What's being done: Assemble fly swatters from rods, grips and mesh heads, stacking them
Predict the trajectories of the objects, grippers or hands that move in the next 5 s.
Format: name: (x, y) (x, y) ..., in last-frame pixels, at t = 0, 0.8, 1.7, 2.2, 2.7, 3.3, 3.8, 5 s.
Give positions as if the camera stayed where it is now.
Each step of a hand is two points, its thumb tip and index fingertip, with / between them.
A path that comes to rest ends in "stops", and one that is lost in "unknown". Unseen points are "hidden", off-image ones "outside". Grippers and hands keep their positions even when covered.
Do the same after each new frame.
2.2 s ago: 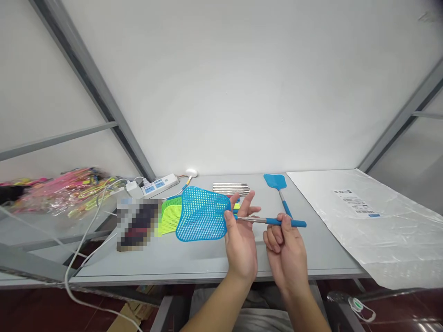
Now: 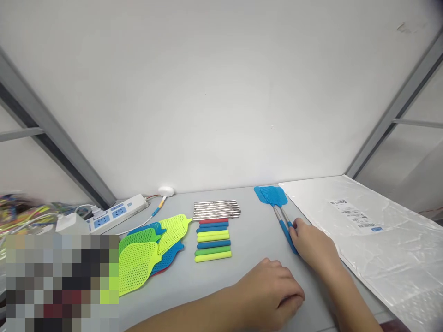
telescopic metal rod: (215, 202) (215, 202) (216, 205) (226, 193) (260, 214) (257, 251) (264, 249) (258, 268)
blue handle grip: (213, 244) (213, 244) (213, 244) (213, 244) (213, 244) (213, 244) (227, 246) (229, 253)
left hand: (300, 307)/(304, 310) (296, 307)/(293, 305) (239, 271)/(237, 264) (213, 236)/(205, 242) (216, 237)/(214, 243) (225, 265)/(225, 227) (224, 269)/(226, 226) (236, 259)/(229, 260)
right hand: (292, 227)/(294, 231) (229, 201)/(230, 203) (225, 205)/(226, 208) (236, 195)/(237, 193) (270, 222)/(266, 222) (248, 249)/(230, 245) (243, 247)/(242, 247) (244, 257)/(235, 252)

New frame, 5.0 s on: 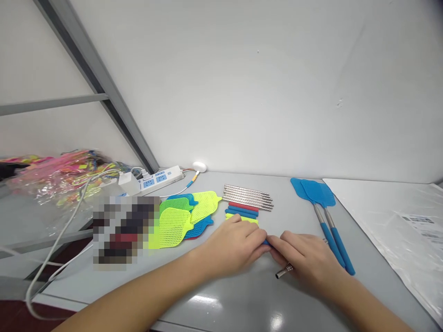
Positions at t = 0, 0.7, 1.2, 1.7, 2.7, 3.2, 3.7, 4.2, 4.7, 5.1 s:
telescopic metal rod: (294, 266) (322, 230) (316, 227) (309, 226) (333, 211) (305, 197) (293, 211) (320, 218) (299, 218) (298, 218)
blue handle grip: (264, 242) (265, 245) (262, 241) (261, 240) (302, 239) (288, 225) (283, 246) (281, 228) (267, 231) (259, 232)
left hand: (269, 249)/(259, 246) (265, 253)/(265, 246) (263, 250)/(267, 241) (261, 248)/(266, 239) (257, 239)/(265, 223) (255, 234)/(263, 222) (256, 235)/(264, 222) (261, 244)/(268, 231) (262, 242)/(252, 246) (239, 222)/(256, 213)
right hand: (277, 249)/(267, 241) (340, 201)/(320, 225) (327, 200)/(316, 221) (321, 202)/(310, 223) (322, 193)/(318, 225) (289, 185)/(284, 203) (282, 203)/(281, 226) (304, 202)/(296, 227) (301, 190)/(294, 199) (309, 190)/(297, 207)

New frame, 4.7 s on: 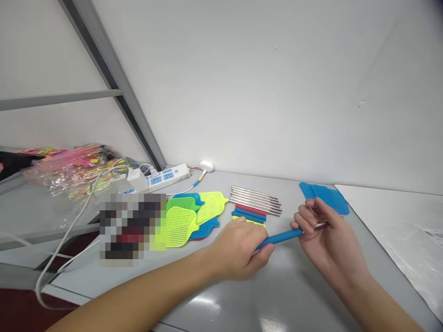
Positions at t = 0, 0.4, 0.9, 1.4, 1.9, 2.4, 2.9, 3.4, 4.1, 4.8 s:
telescopic metal rod: (315, 227) (314, 227) (284, 223) (290, 233) (227, 201) (236, 196) (297, 181) (324, 219) (287, 209) (275, 217)
blue handle grip: (279, 238) (272, 240) (238, 234) (245, 231) (247, 199) (255, 195) (271, 209) (304, 239) (294, 221) hidden
blue mesh swatter head: (188, 196) (188, 196) (188, 196) (188, 196) (188, 196) (201, 205) (247, 209) (253, 203) (243, 197) (231, 190)
left hand: (272, 249)/(261, 252) (251, 228)/(268, 219) (204, 188)/(241, 200) (234, 187)/(236, 193) (187, 225)/(193, 209) (188, 232)/(191, 210) (203, 185)/(219, 179) (249, 200)/(255, 200) (238, 194)/(237, 187) (226, 182)/(220, 171)
right hand: (317, 197)/(309, 205) (327, 198)/(313, 215) (308, 186)/(287, 214) (282, 202)/(276, 228) (204, 208)/(204, 205) (215, 202)/(217, 204) (264, 188)/(269, 188) (287, 202)/(287, 196) (280, 210)/(275, 215) (271, 220)/(272, 231)

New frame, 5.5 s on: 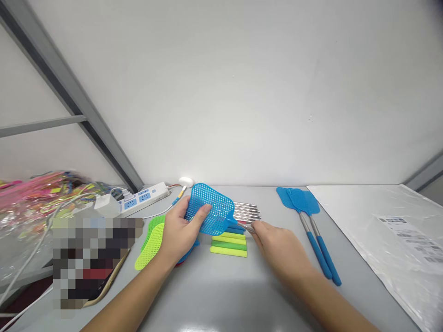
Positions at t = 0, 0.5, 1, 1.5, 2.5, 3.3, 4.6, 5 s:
telescopic metal rod: (253, 230) (254, 238) (247, 244) (237, 237) (238, 250) (228, 234) (216, 228) (199, 216)
blue handle grip: hidden hidden hidden hidden (262, 299) (279, 305) hidden hidden
blue mesh swatter head: (210, 209) (214, 213) (206, 209) (195, 201) (204, 200) (176, 181) (111, 175) (65, 149)
left hand: (208, 205)/(205, 203) (212, 210)/(208, 215) (205, 202)/(201, 202) (219, 215)/(234, 223) (228, 224)/(237, 241) (217, 212)/(225, 221) (251, 248)/(262, 254) (213, 222)/(226, 232)
right hand: (258, 233)/(257, 240) (250, 241)/(258, 251) (240, 246)/(246, 259) (239, 243)/(239, 254) (235, 240)/(236, 266) (232, 241)/(234, 263) (265, 267)/(275, 287) (255, 266)/(269, 288)

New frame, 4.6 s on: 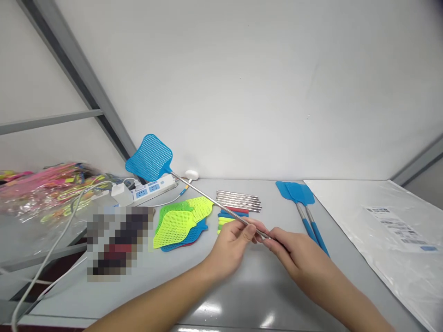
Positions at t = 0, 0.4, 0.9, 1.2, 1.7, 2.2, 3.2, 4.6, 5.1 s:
telescopic metal rod: (225, 209) (209, 198) (224, 205) (229, 205) (236, 204) (229, 204) (219, 194) (239, 226) (243, 229)
blue handle grip: hidden hidden hidden hidden hidden (366, 297) (307, 273) hidden hidden
blue mesh swatter head: (150, 158) (122, 135) (120, 135) (107, 133) (99, 127) (104, 120) (108, 103) (158, 177) (166, 182)
left hand: (255, 223)/(265, 230) (224, 203)/(235, 212) (198, 181)/(204, 189) (190, 176)/(197, 183) (231, 198)/(243, 204) (217, 197)/(227, 202) (225, 190)/(244, 189) (184, 177)/(210, 180) (183, 180)/(201, 175)
right hand: (267, 239)/(275, 256) (259, 238)/(270, 255) (311, 276)/(320, 289) (334, 281)/(348, 293) (348, 274)/(352, 280) (347, 296)/(355, 308) (297, 267)/(301, 283) unknown

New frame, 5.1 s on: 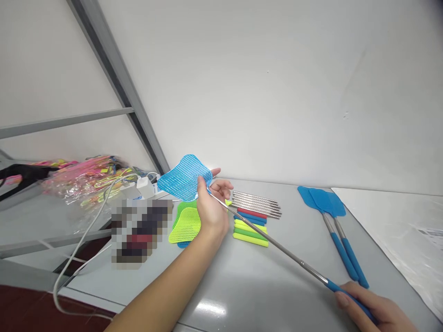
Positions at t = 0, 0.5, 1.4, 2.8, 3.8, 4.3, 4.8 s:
telescopic metal rod: (264, 235) (282, 247) (277, 229) (322, 218) (330, 216) stops
blue handle grip: hidden hidden (298, 259) (329, 240) (340, 249) stops
blue mesh swatter head: (186, 178) (222, 195) (246, 186) (311, 193) (317, 192) stops
left hand: (202, 177)/(221, 172) (246, 201)/(265, 195) (276, 221)/(300, 222) (298, 248)/(309, 244) (298, 245)/(306, 241) stops

